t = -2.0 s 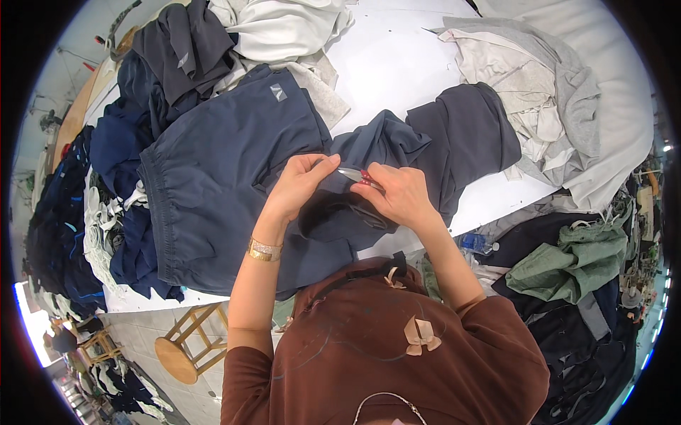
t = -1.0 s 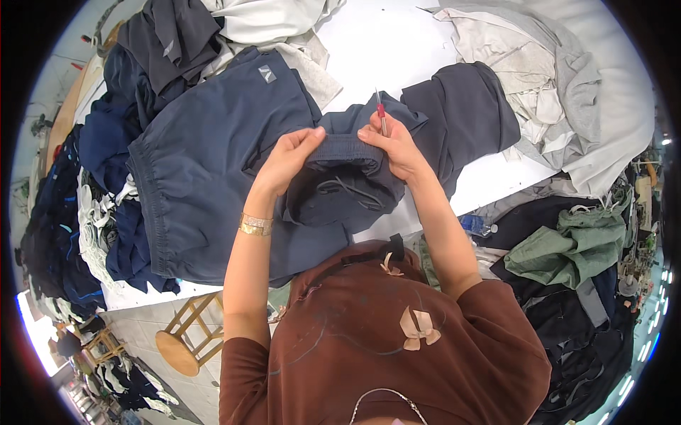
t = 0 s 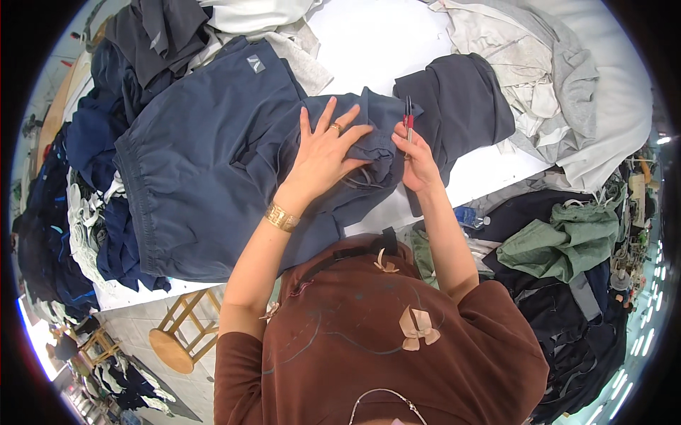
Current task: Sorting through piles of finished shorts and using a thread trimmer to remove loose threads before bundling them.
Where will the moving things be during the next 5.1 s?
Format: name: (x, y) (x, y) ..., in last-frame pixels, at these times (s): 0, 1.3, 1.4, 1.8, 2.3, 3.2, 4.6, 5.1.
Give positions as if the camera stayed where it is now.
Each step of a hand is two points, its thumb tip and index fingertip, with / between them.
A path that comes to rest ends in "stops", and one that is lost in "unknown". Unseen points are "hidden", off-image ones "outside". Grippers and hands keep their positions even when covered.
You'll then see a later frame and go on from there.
red thread snips: (409, 120) (383, 121) (382, 121) (387, 119) (387, 115) (396, 137) (418, 128) (391, 138)
slate blue drawstring shorts: (346, 154) (339, 152) (339, 151) (342, 152) (342, 152) (335, 155) stops
left hand: (359, 156)/(363, 129) (342, 157)/(331, 147) (343, 157)/(330, 150) (352, 155)/(336, 150) (349, 149)/(337, 144) (295, 157)/(268, 156) (237, 173)/(251, 159) (293, 184)/(280, 179)
right hand: (392, 137)/(401, 133) (353, 146)/(369, 131) (351, 147)/(365, 130) (357, 143)/(369, 125) (357, 135)/(370, 122) (376, 154)/(394, 149) (399, 148)/(405, 140) (378, 151)/(390, 145)

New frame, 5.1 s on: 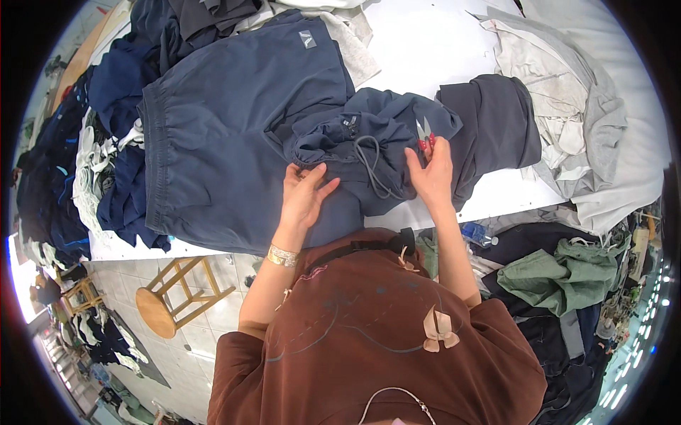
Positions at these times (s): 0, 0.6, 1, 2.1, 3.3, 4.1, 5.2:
red thread snips: (427, 141) (357, 156) (363, 156) (368, 181) (364, 181) (360, 181) (452, 139)
left hand: (323, 166)/(308, 159) (330, 163)/(312, 143) (331, 166)/(313, 136) (332, 162)/(317, 139) (336, 164)/(323, 139) (336, 163)/(322, 139) (329, 164)/(315, 147)
right hand: (412, 151)/(425, 148) (348, 177)/(355, 163) (351, 173)/(361, 161) (366, 192)/(389, 185) (361, 195)/(385, 184) (359, 194)/(382, 183) (437, 137)/(432, 140)

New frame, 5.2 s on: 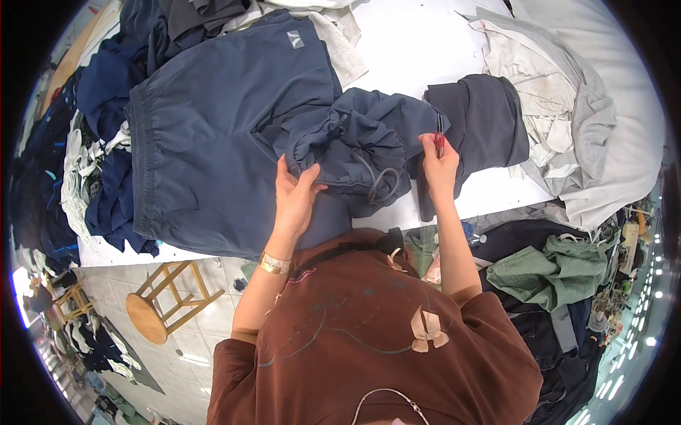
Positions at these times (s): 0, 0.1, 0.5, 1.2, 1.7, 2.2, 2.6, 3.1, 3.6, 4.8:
red thread snips: (439, 138) (438, 149) (433, 148) (422, 144) (403, 167) (503, 113) (523, 28) (431, 116) (447, 118) (485, 48)
slate blue drawstring shorts: (360, 146) (359, 144) (356, 142) (356, 143) (353, 147) (363, 139) (339, 99) (348, 149) (349, 156) (361, 115)
left hand: (317, 165)/(302, 148) (311, 168)/(298, 152) (313, 164)/(301, 153) (309, 161)/(297, 152) (300, 178)/(299, 175) (226, 118)/(213, 128) (185, 52)/(185, 42) (257, 178)/(275, 126) (251, 179)/(278, 120) (264, 125)/(277, 54)
right hand: (424, 136)/(420, 140) (424, 148)/(422, 151) (357, 178)/(360, 174) (408, 143)/(401, 147) (386, 170)/(385, 168) (487, 108)/(496, 113) (509, 46)/(498, 28) (438, 135)/(430, 133) (459, 141)/(450, 139) (485, 75)/(474, 68)

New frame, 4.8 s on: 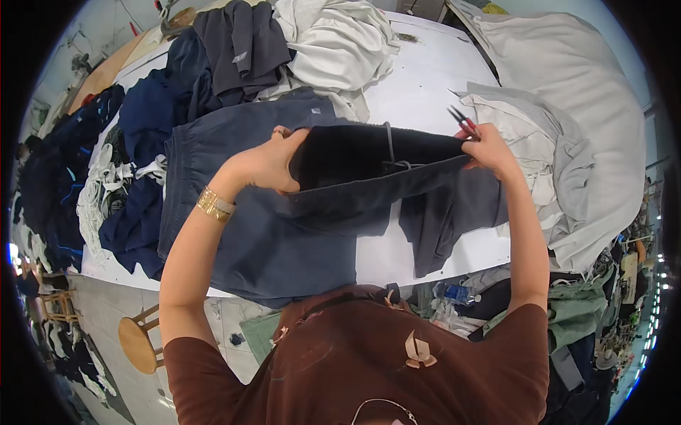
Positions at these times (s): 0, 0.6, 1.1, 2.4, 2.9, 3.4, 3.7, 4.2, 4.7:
red thread snips: (465, 124) (516, 119) (483, 125) (247, 86) (433, 236) (369, 240) (378, 232) (396, 244) (357, 135)
slate blue drawstring shorts: (367, 186) (375, 164) (364, 189) (243, 199) (270, 202) (259, 210) (253, 206) (240, 223) (253, 199)
left hand: (291, 187)/(304, 130) (301, 172)/(301, 106) (293, 180)/(307, 136) (172, 248)/(156, 250) (275, 254)/(268, 242) (176, 248)/(160, 242) (183, 241)/(171, 240) (122, 216)/(125, 224) (160, 188)/(149, 180)
right hand: (465, 147)/(457, 143) (486, 139)/(476, 129) (475, 145)/(467, 138) (232, 104)/(235, 103) (414, 236)/(416, 237) (355, 253)/(364, 255) (359, 248)/(366, 251) (374, 271)/(390, 265) (341, 144)/(344, 146)

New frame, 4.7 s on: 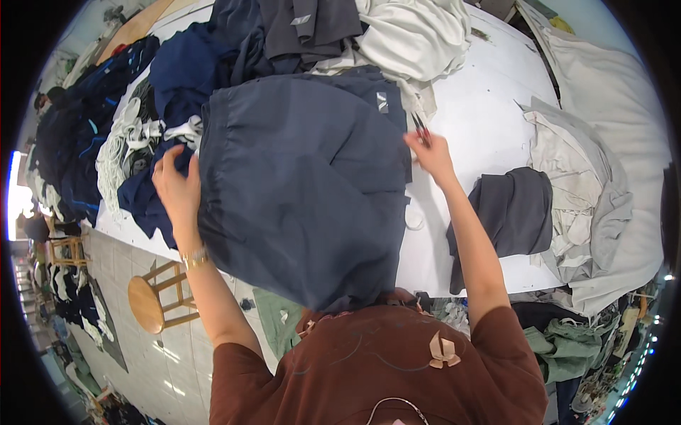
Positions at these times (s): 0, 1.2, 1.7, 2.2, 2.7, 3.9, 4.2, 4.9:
red thread snips: (422, 132) (430, 85) (440, 92) (410, 123) (421, 130) hidden hidden hidden
slate blue drawstring shorts: (303, 186) (304, 178) (311, 177) (313, 175) (315, 178) (307, 178) stops
charcoal gray shorts: (511, 215) (511, 215) (511, 215) (511, 215) (511, 215) (556, 167) (543, 162) (543, 162)
crumpled navy shorts: (457, 225) (457, 225) (457, 225) (457, 225) (457, 225) (457, 225) (457, 225) (544, 152)
left hand: (193, 157)/(179, 146) (203, 107)/(201, 96) (223, 86)/(211, 75) (379, 140)/(376, 118) (387, 177)/(389, 154) (384, 266)/(388, 256) (386, 277)/(389, 265) (387, 303)/(389, 295)
right hand: (405, 138)/(406, 140) (413, 94)/(414, 98) (427, 92)/(422, 98) (390, 123)/(391, 134) (405, 127)/(405, 134) (642, 156)/(642, 157) (507, 180)/(516, 162) (627, 123)/(624, 133)

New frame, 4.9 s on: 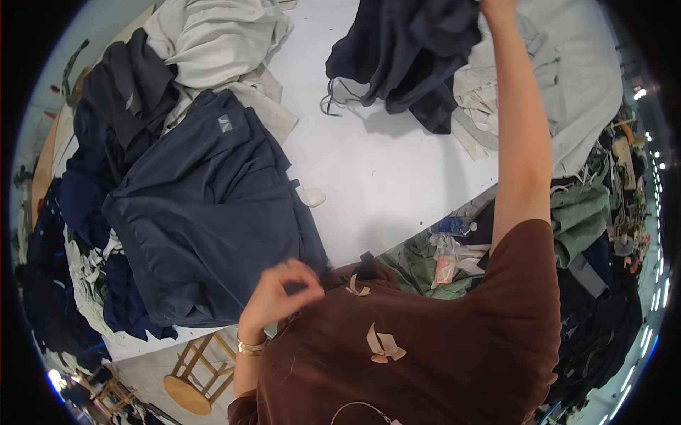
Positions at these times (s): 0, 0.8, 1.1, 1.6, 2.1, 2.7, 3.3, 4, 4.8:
red thread snips: hidden (382, 167) (373, 188) stops
slate blue drawstring shorts: (213, 218) (213, 218) (213, 218) (193, 224) (192, 226) (190, 226) (195, 224) (205, 212) (201, 216)
crumpled navy shorts: (399, 48) (365, 92) stops
left hand: (314, 293)/(312, 285) (228, 300)/(230, 292) (174, 319)/(172, 319) (193, 320)/(191, 319) (190, 317)/(190, 314) (193, 322)/(187, 313) (216, 322)/(197, 302) (209, 313)/(202, 299) (224, 304)/(203, 287)
right hand: outside (380, 165)/(384, 153) (254, 192)/(252, 171) (167, 284)/(152, 272) (182, 306)/(163, 294) (170, 289)/(158, 279) (174, 297)/(161, 287) (190, 294)/(165, 282) (188, 298)/(155, 270)

